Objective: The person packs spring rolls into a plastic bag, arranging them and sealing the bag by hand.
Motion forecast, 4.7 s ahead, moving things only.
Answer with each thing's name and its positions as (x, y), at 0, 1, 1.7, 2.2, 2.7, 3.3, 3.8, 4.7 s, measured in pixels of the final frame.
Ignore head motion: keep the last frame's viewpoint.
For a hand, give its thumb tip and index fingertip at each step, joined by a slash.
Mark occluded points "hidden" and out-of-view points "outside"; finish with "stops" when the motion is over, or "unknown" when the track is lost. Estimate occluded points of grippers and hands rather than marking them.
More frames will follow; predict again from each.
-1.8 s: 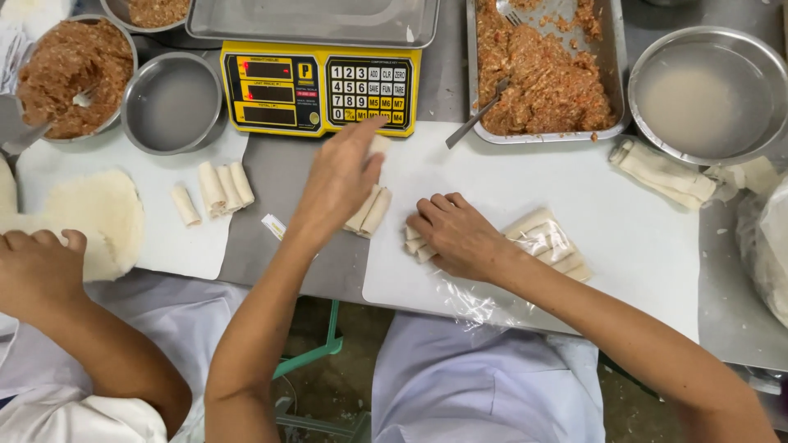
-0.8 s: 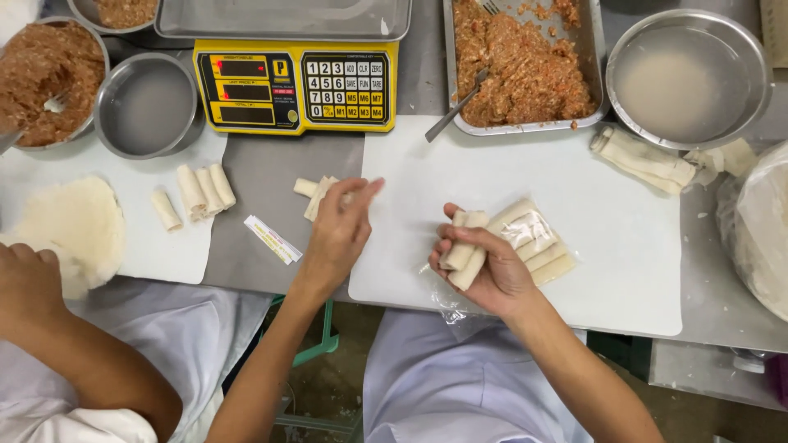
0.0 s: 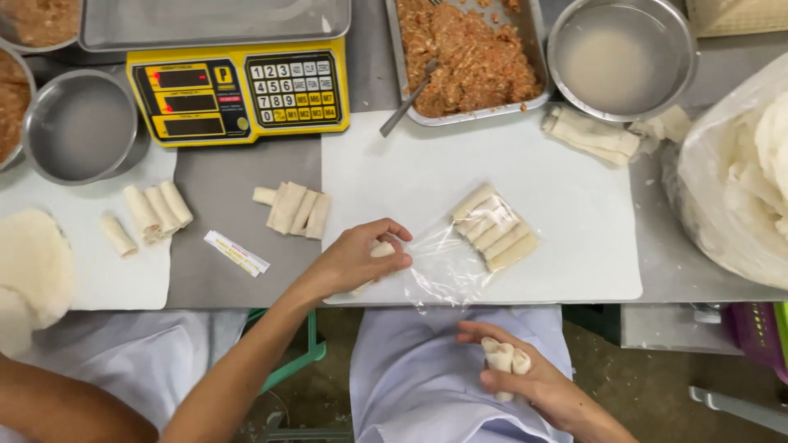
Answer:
clear plastic bag of spring rolls: (483, 236) outside outside outside outside outside outside (430, 125)
bunch of three spring rolls: (505, 364) outside outside outside outside outside outside (282, 210)
bunch of three spring rolls: (382, 251) outside outside (226, 9) outside outside (125, 6) (271, 240)
left hand: (410, 257)/(408, 244) outside (241, 15)/outside unknown
right hand: (477, 376)/(458, 326) outside (262, 9)/outside unknown

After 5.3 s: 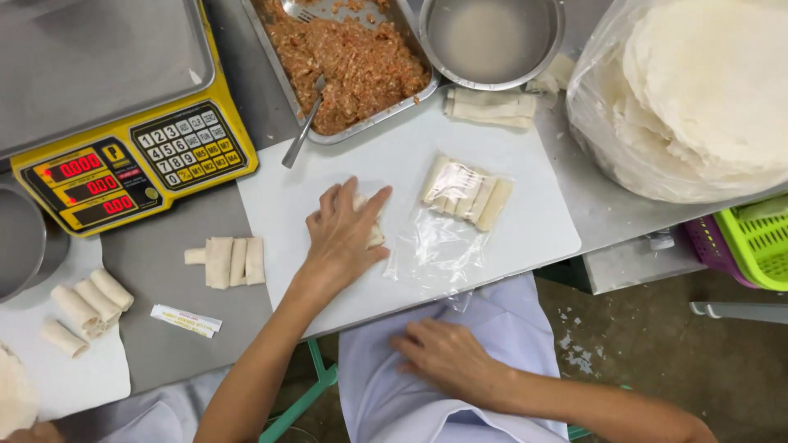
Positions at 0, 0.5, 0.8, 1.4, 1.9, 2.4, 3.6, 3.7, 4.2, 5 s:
bunch of three spring rolls: (364, 215) (344, 209) (338, 212) (348, 214) (448, 229) (460, 232) (540, 258) (539, 257) (509, 251) (508, 227)
bunch of three spring rolls: (373, 235) (359, 236) (354, 243) (358, 233) stops
left hand: (381, 255)/(385, 194) (350, 264)/(342, 229) (319, 249)/(314, 225) (294, 281)/(291, 253) (429, 242)/(411, 205) (459, 241)/(441, 200) (326, 206)/(333, 178) (337, 204)/(339, 175) (483, 253)/(486, 219) (514, 256)/(514, 192)
right hand: (400, 361)/(398, 338) (388, 245)/(377, 242) (379, 242)/(361, 235) (355, 215)/(348, 200) (469, 223)/(463, 215) (471, 228)/(477, 218) (562, 224)/(521, 221) (535, 241)/(517, 224) (505, 248)/(487, 211) (553, 219)/(513, 190)

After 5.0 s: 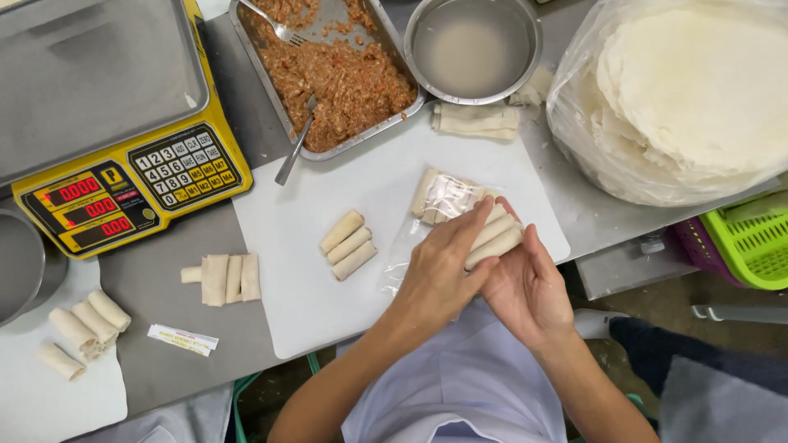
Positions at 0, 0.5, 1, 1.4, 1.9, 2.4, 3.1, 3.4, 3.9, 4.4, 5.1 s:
clear plastic bag of spring rolls: (443, 204) (443, 204) (443, 204) (443, 204) (443, 204) (443, 204) (443, 204) (445, 223) (448, 222) (452, 221) (436, 221)
bunch of three spring rolls: (492, 234) (453, 118) (447, 69) (459, 53) (462, 35) (378, 252) (403, 322) (412, 299) (427, 285) (451, 259) (452, 257)
left hand: (495, 262)/(491, 200) (456, 133)/(460, 78) (456, 61)/(460, 44) (458, 60)/(475, 13) (444, 45)/(480, 37) (373, 278)/(347, 208) (409, 343)/(356, 293) (418, 314)/(405, 295) (432, 304)/(428, 280) (453, 291)/(452, 258) (359, 292)/(365, 263)
right hand: (530, 225)/(493, 198) (587, 226)/(571, 203) (474, 297)/(465, 289) (441, 326)/(447, 298) (445, 314)/(445, 300) (448, 304)/(450, 307) (444, 312)/(445, 314) (442, 314)/(444, 317) (448, 316)/(448, 316) (456, 318)/(456, 318) (455, 338)/(458, 324)

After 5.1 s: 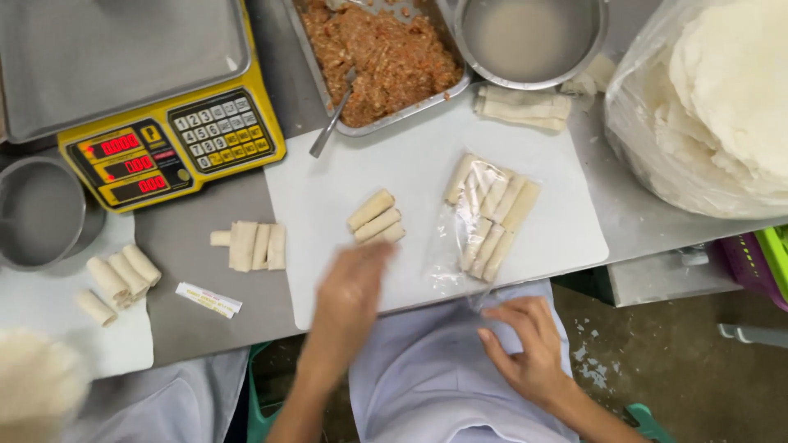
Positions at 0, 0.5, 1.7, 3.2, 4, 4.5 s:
bunch of three spring rolls: (376, 220) (363, 218) (465, 237) (529, 231) (489, 240) (499, 227)
left hand: (387, 269)/(396, 241) (343, 207)/(343, 186) (437, 243)/(425, 203) (372, 266)/(382, 248) (467, 239)/(468, 208) (484, 252)/(485, 207)
right hand: (481, 326)/(485, 312) (440, 236)/(425, 219) (497, 242)/(487, 220) (565, 203)/(526, 198) (481, 239)/(479, 198) (506, 222)/(489, 191)

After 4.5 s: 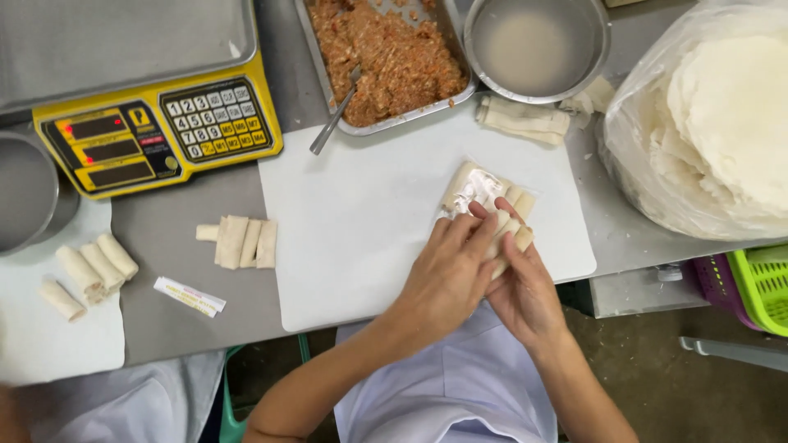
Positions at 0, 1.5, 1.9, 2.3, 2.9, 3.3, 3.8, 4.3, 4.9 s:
clear plastic bag of spring rolls: (480, 199) (480, 199) (480, 199) (480, 199) (488, 222) (490, 224) (475, 227) (472, 232) (484, 223)
bunch of three spring rolls: (507, 239) (532, 56) (548, 27) (535, 25) (394, 223) (422, 337) (433, 288) (441, 274) (441, 259)
left hand: (492, 262)/(494, 218) (540, 56)/(542, 34) (519, 35)/outside (507, 31)/(553, 35) (399, 241)/(352, 191) (425, 351)/(394, 316) (434, 297)/(428, 282) (467, 308)/(447, 273) (412, 272)/(420, 264)
right hand: (514, 234)/(496, 203) (571, 239)/(551, 225) (522, 284)/(522, 267) (459, 313)/(449, 297) (460, 276)/(449, 280) (442, 286)/(429, 287) (500, 244)/(502, 202) (488, 252)/(501, 206) (427, 286)/(438, 249)

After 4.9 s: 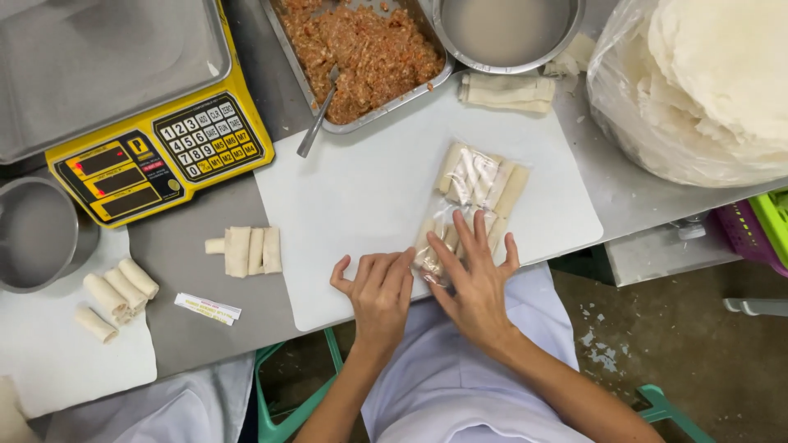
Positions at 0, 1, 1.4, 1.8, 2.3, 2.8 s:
clear plastic bag of spring rolls: (474, 203) (469, 203) (473, 207) (472, 214) (498, 213) (699, 286)
bunch of three spring rolls: (483, 231) (483, 231) (483, 231) (483, 231) (513, 219) hidden
bunch of three spring rolls: (433, 244) (440, 221) (440, 221) (440, 221) (470, 216) hidden
left hand: (407, 260)/(414, 252) (440, 243)/(449, 231) (410, 258)/(434, 243) (387, 272)/(422, 250) (468, 224)/(473, 241) (706, 275)/(730, 295)
right hand: (426, 273)/(428, 234) (460, 259)/(469, 232) (469, 283)/(470, 285) (457, 304)/(459, 298) (549, 234)/(537, 247) (696, 301)/(724, 327)

